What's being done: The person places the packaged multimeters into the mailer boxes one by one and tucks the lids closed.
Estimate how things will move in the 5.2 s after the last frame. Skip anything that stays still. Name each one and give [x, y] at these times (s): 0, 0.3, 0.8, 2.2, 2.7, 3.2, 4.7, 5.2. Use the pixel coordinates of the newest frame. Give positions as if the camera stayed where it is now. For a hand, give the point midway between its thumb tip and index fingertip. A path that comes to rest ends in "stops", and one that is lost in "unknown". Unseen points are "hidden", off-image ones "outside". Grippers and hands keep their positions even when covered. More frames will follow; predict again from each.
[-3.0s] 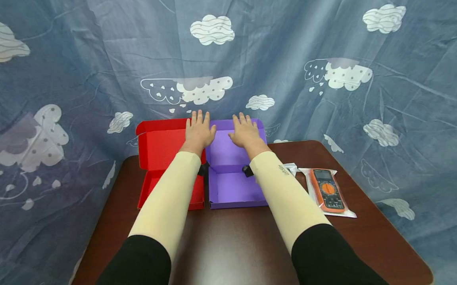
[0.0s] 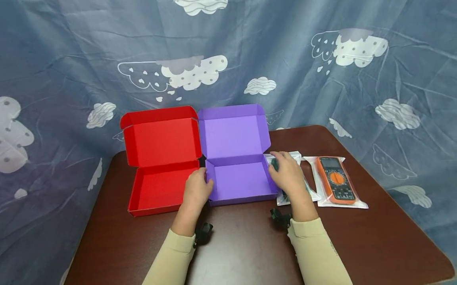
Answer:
green multimeter in plastic bag: [294, 178] [285, 176] [285, 177] [299, 170] [299, 169] [279, 170] [242, 176] [241, 177]
right hand: [282, 159] [298, 168] [299, 171] [307, 164] [310, 161] [292, 166] [250, 178] [247, 179]

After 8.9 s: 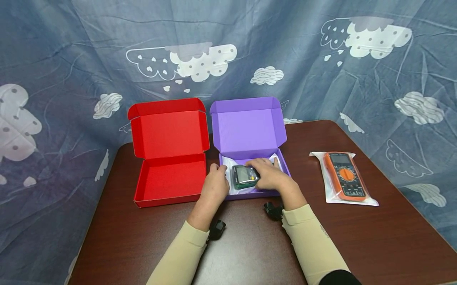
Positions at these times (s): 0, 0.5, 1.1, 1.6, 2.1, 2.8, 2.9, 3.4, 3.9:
left hand: [233, 173] [233, 172] [233, 170] [230, 165] [227, 157] stops
right hand: [262, 177] [262, 177] [257, 172] [263, 162] [277, 151] [296, 142] stops

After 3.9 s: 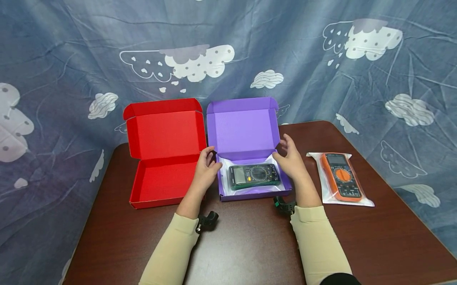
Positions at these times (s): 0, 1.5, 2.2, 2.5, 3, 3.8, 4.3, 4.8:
purple mailer box: [247, 152] [248, 152] [249, 154] [249, 154] [250, 156] [251, 158] stops
left hand: [226, 155] [228, 156] [226, 155] [228, 155] [227, 155] [225, 154] [222, 152] [218, 150]

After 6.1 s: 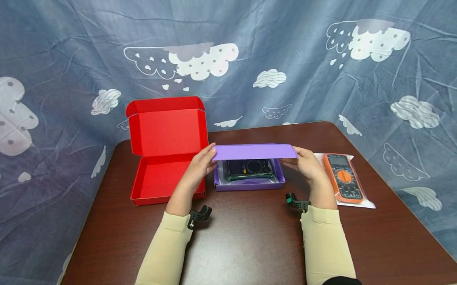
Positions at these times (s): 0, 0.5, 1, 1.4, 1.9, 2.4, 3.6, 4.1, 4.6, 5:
left hand: [224, 147] [225, 151] [225, 153] [228, 154] [230, 155] [229, 159] [230, 170] [231, 166] [231, 172] [232, 173]
right hand: [295, 150] [301, 144] [300, 146] [298, 147] [293, 149] [291, 155] [289, 164] [290, 161] [293, 167] [293, 167]

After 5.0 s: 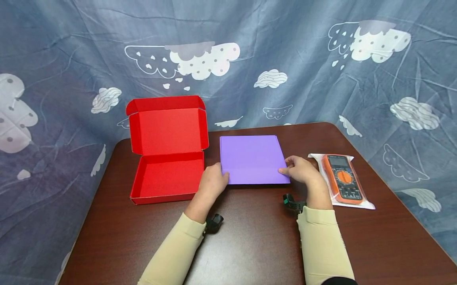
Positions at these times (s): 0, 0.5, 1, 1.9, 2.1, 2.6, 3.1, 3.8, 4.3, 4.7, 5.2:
purple mailer box: [253, 160] [252, 159] [253, 159] [252, 160] [252, 159] [252, 160] [252, 159] [251, 158] [252, 158] [254, 158] [263, 153]
left hand: [232, 173] [231, 172] [231, 170] [231, 168] [233, 169] [233, 170] [234, 172] [233, 174] [233, 174] [235, 174] [245, 168]

